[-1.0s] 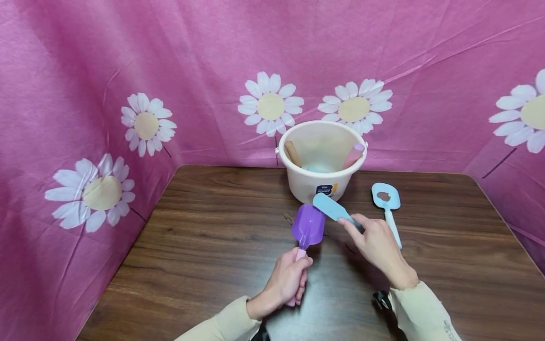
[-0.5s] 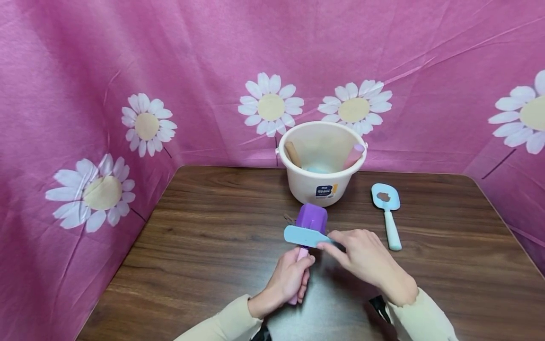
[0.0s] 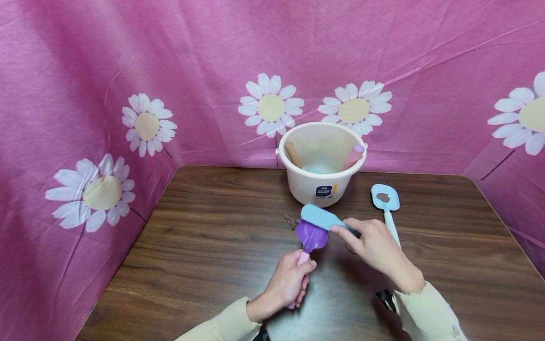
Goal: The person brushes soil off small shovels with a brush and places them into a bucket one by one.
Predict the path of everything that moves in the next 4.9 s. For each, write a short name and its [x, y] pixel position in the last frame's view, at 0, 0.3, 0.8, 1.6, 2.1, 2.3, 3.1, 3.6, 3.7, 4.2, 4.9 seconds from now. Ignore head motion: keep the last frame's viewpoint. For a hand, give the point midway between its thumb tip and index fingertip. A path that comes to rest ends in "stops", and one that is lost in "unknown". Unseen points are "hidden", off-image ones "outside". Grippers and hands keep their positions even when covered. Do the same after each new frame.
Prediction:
light blue brush: [327, 221] [337, 209] [313, 234] [316, 232] [319, 230] [332, 212] [315, 236] [336, 212] [331, 220] [321, 237] [331, 219]
right hand: [345, 233] [354, 227] [335, 247] [340, 244] [339, 241] [351, 228] [338, 247] [353, 228] [351, 233] [341, 250] [346, 235]

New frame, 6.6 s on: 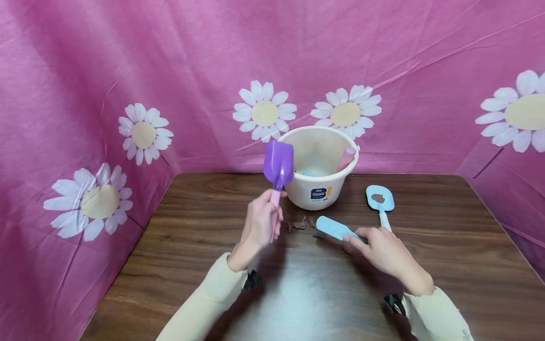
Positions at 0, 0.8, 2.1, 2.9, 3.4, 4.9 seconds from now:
purple shovel with pink handle: [278, 181] [302, 152] [313, 173] stops
light blue brush: [341, 231] [339, 232] [369, 216] [424, 199] [424, 204] [422, 210]
left hand: [287, 201] [303, 161] [301, 170] [371, 233] [392, 239] [376, 224]
right hand: [357, 244] [356, 245] [391, 233] [439, 219] [440, 222] [436, 228]

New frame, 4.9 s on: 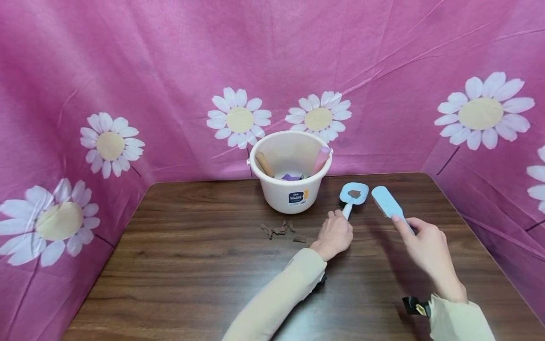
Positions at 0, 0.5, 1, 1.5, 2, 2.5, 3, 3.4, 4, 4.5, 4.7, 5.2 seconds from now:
light blue brush: [392, 207] [386, 207] [378, 207] [365, 209] [333, 217] [309, 232] [305, 240] [308, 234] [306, 232] [303, 237] [304, 233] [305, 228]
light blue shovel with white handle: [350, 204] [348, 209] [339, 216] [322, 225] [307, 232] [296, 239] [292, 247] [291, 249] [288, 248] stops
left hand: [352, 224] [348, 226] [341, 238] [329, 250] [321, 261] [311, 260] [302, 275] [302, 279] [300, 277] stops
right hand: [405, 224] [400, 223] [392, 222] [379, 223] [349, 231] [329, 245] [325, 251] [328, 247] [324, 247] [323, 249] [325, 246] [325, 241]

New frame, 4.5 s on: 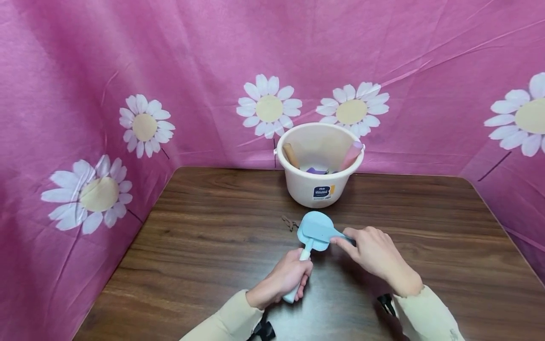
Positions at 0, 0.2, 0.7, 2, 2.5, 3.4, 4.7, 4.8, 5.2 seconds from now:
light blue brush: [328, 234] [328, 230] [330, 225] [331, 227] [335, 217] [342, 217] [329, 236] [324, 244] [324, 244]
right hand: [348, 248] [350, 246] [350, 241] [353, 244] [351, 237] [361, 234] [350, 247] [345, 254] [346, 255]

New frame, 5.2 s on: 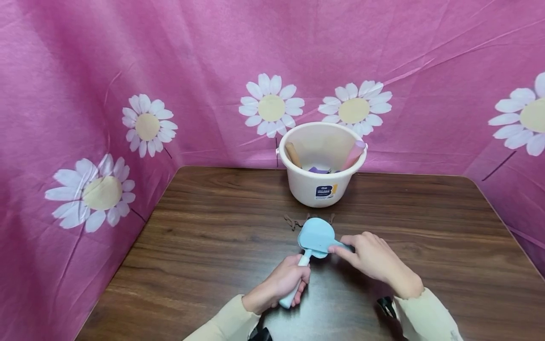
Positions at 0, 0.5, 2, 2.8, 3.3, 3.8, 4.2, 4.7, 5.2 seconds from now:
light blue brush: [326, 243] [330, 226] [325, 239] [327, 233] [331, 227] [325, 239] [325, 240] [342, 213] [352, 204]
left hand: [314, 282] [315, 275] [320, 271] [321, 275] [321, 280] [317, 273] [316, 274] [315, 279] [314, 267]
right hand: [348, 254] [352, 240] [346, 251] [349, 243] [353, 241] [346, 249] [349, 251] [361, 229] [372, 222]

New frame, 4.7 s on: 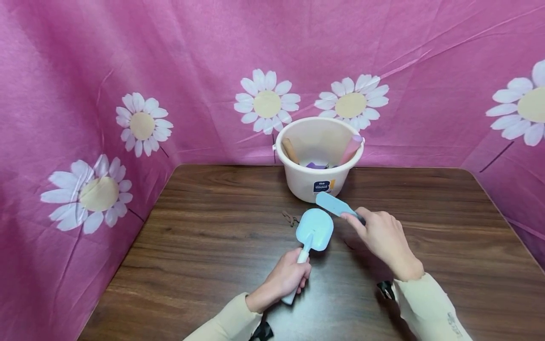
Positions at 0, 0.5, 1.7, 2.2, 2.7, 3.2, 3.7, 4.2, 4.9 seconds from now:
light blue brush: [340, 208] [350, 200] [323, 240] [329, 230] [332, 227] [350, 213] [321, 236] [345, 217] [316, 234]
left hand: [314, 275] [312, 263] [314, 262] [313, 266] [312, 268] [312, 263] [317, 261] [320, 266] [319, 260]
right hand: [358, 224] [369, 218] [347, 251] [353, 244] [356, 241] [367, 230] [342, 249] [363, 234] [338, 246]

